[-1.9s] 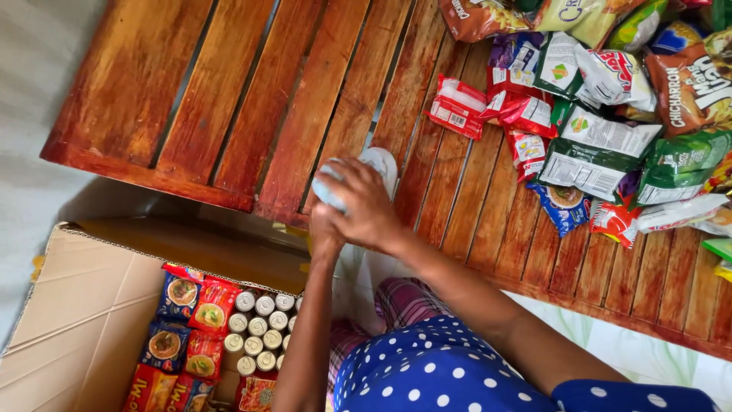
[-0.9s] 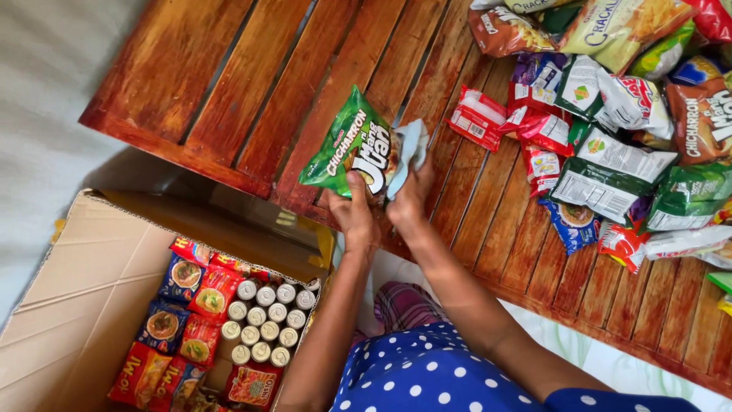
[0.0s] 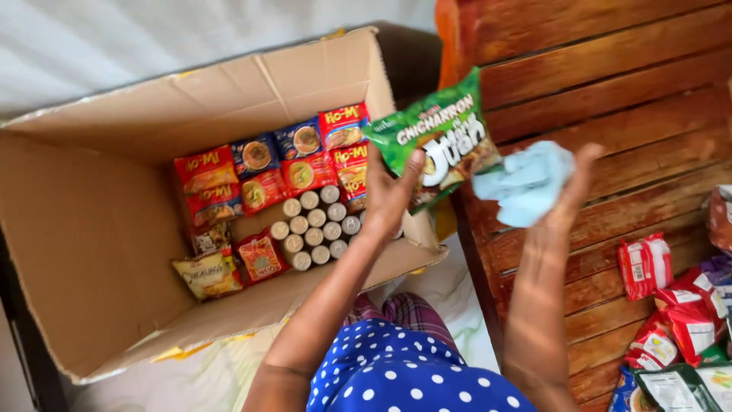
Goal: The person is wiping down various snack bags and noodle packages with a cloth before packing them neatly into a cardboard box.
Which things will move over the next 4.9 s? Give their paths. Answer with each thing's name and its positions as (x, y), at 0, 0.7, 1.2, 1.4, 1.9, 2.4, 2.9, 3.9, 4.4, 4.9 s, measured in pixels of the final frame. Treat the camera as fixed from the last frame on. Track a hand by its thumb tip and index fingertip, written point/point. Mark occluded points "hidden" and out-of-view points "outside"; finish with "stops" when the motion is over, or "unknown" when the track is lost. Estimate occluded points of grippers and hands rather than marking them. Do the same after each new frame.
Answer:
light blue cloth: (526, 183) (273, 200) (266, 252) (282, 270) (283, 275) (284, 271) (267, 197) (565, 157) (534, 165) (512, 209)
green Mang Juan chicharron bag: (437, 142) (195, 163) (207, 233) (236, 255) (252, 257) (254, 252) (248, 254) stops
red chicken noodle packet: (645, 265) (645, 265) (645, 265) (645, 265) (645, 265) (645, 265) (645, 265) (547, 212) (504, 188) (498, 190)
left hand: (421, 153)/(402, 133) (169, 175)/(168, 164) (194, 239)/(188, 231) (226, 259)/(217, 257) (246, 262)/(237, 267) (239, 257)/(240, 257) (244, 158)/(244, 156) (517, 165)/(519, 156) (514, 165)/(506, 153) (480, 197)/(482, 195)
right hand: (583, 149)/(546, 140) (250, 179)/(250, 167) (240, 241)/(247, 227) (257, 262)/(265, 247) (261, 266)/(270, 261) (265, 259)/(272, 258) (250, 164)/(249, 172) (536, 179)/(578, 136) (526, 168)/(531, 157) (489, 190)/(499, 183)

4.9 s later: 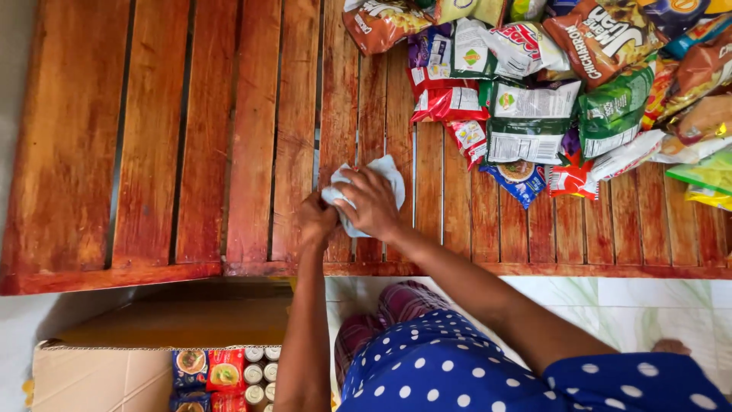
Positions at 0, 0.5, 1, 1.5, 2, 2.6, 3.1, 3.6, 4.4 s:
light blue cloth: (368, 192) (365, 208) (367, 203) (402, 169) (391, 192) (404, 151) (367, 143) (377, 156) (395, 182)
red chicken noodle packet: (344, 182) (343, 185) (341, 188) (362, 196) (353, 189) (372, 207) (375, 186) (389, 214) (372, 202)
left hand: (339, 203)/(339, 198) (337, 213)/(335, 208) (337, 220)/(338, 216) (345, 196)/(341, 195) (348, 201)/(343, 196) (359, 224)/(376, 202) (374, 231)/(365, 221) (371, 217)/(354, 205) (364, 224)/(350, 210)
right hand: (334, 203)/(335, 184) (339, 216)/(337, 205) (343, 210)/(333, 200) (407, 153)/(406, 148) (378, 168)/(371, 159) (454, 116)/(410, 112) (368, 154)/(366, 145) (371, 165)/(372, 150) (400, 172)/(396, 165)

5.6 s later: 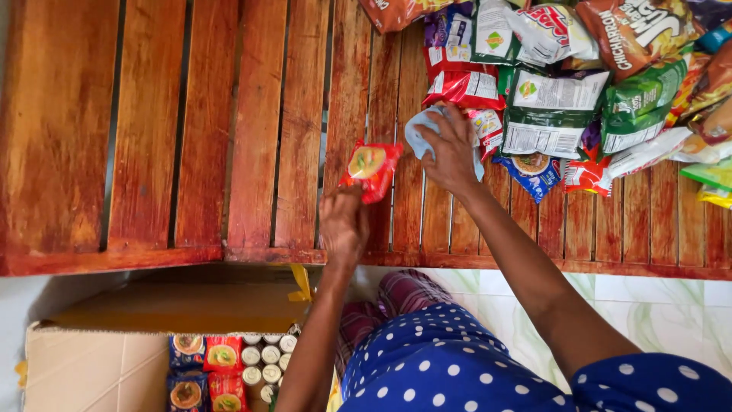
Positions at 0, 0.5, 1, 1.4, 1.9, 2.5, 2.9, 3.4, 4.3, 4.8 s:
light blue cloth: (435, 137) (467, 148) stops
red chicken noodle packet: (371, 169) (350, 184) (326, 211) (142, 371) outside outside (162, 402) (170, 369) outside outside
left hand: (366, 202)/(366, 192) (303, 185)/(316, 182) (262, 232)/(260, 230) (108, 401)/(140, 375) outside outside outside (178, 390)/(167, 384) outside (189, 304)/(178, 287)
right hand: (419, 150)/(415, 128) (384, 138)/(383, 149) (368, 141)/(363, 149) (174, 271)/(211, 267) outside (145, 396)/(133, 403) (172, 367)/(161, 374) (190, 338)/(177, 340) (44, 391)/(18, 386) (331, 131)/(323, 108)

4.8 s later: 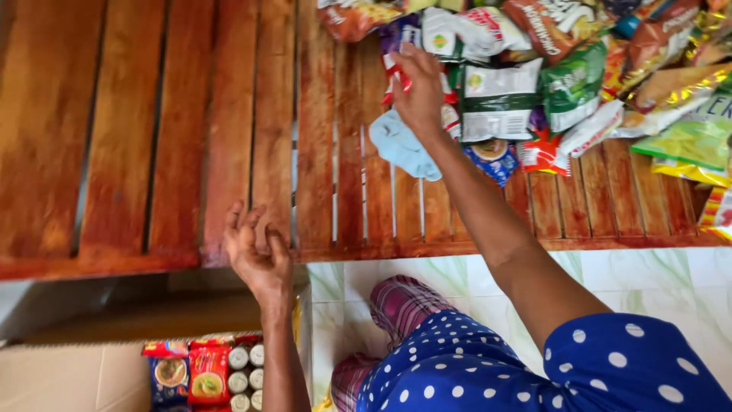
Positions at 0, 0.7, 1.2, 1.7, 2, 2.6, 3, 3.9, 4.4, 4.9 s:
light blue cloth: (403, 147) (403, 147) (370, 159) (344, 154) (329, 176) (359, 167) (338, 211) (385, 141) (334, 198) (352, 163)
white Loaded snack bag: (488, 32) (352, 132) (329, 180) (332, 192) (308, 193) (306, 171) (332, 181) (338, 190) (309, 197) (312, 192)
left hand: (265, 229)/(258, 208) (331, 149)/(329, 143) (324, 188)/(306, 177) (318, 205)/(320, 199) (302, 206)/(306, 200) (309, 205)/(307, 190) (347, 247)/(353, 244) (337, 194)/(313, 163) (323, 207)/(300, 199) (322, 203)/(302, 195)
right hand: (396, 78)/(394, 53) (354, 188)/(351, 155) (369, 155)/(369, 138) (348, 148)/(344, 135) (327, 160)/(320, 147) (359, 138)/(354, 136) (327, 227)/(311, 215) (390, 106)/(388, 101) (321, 188)/(308, 173) (357, 135)/(353, 127)

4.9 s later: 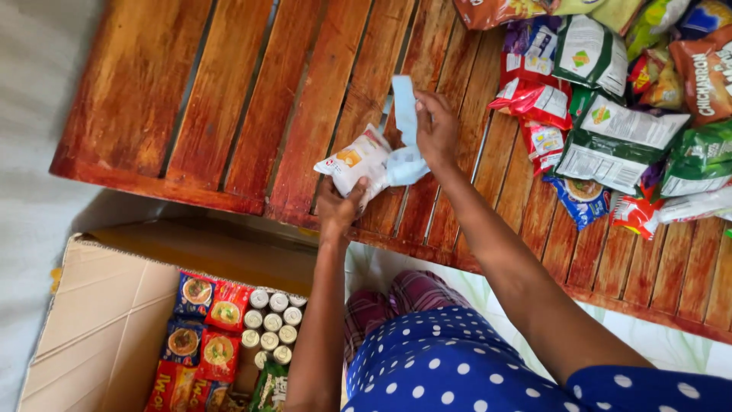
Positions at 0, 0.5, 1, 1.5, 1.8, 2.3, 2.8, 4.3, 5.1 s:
light blue cloth: (405, 137) (414, 170) (435, 149) (572, 65) (574, 107) stops
white Loaded snack bag: (356, 166) (373, 160) (395, 164) (376, 159) (374, 161) (368, 169) (366, 172) (371, 170) (371, 163)
left hand: (364, 177)/(344, 163) (355, 161)/(345, 146) (383, 176)/(372, 163) (363, 175)/(349, 162) (354, 180)/(338, 156) (316, 140)/(332, 159) (306, 148)/(325, 164) (306, 160)/(327, 175) (322, 132)/(313, 119)
right hand: (415, 102)/(412, 92) (400, 160)/(398, 148) (420, 138)/(417, 139) (500, 73)/(534, 43) (381, 127)/(380, 124) (381, 131)/(377, 140) (399, 114)/(400, 145) (417, 121)/(414, 137) (400, 133)/(403, 139)

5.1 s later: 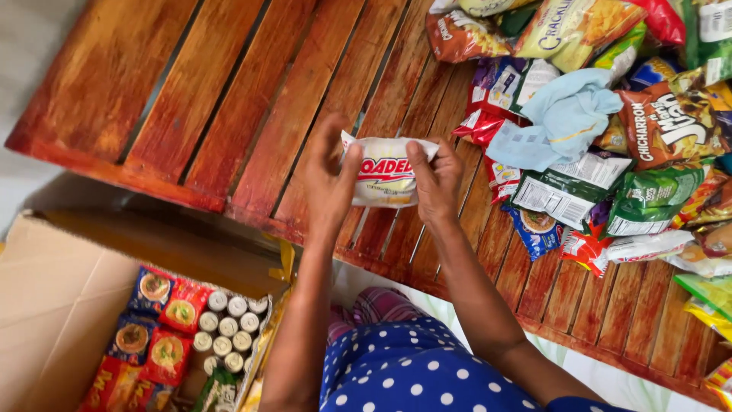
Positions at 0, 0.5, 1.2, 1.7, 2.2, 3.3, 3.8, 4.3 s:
white Loaded snack bag: (385, 172) (383, 181) (348, 186) (299, 206) (244, 230) (147, 366) (203, 345) (226, 329)
left hand: (346, 136)/(338, 124) (333, 152)/(345, 170) (282, 173)/(286, 183) (224, 222)/(247, 235) (152, 258)/(189, 260) (129, 396)/(130, 387) (201, 364)/(191, 359) (220, 344)/(216, 338)
right hand: (414, 147)/(416, 154) (427, 132)/(416, 161) (399, 144)/(383, 158) (348, 146)/(333, 153) (280, 158)/(291, 163) (133, 327)/(146, 322) (203, 323)/(203, 321) (216, 320)/(226, 314)

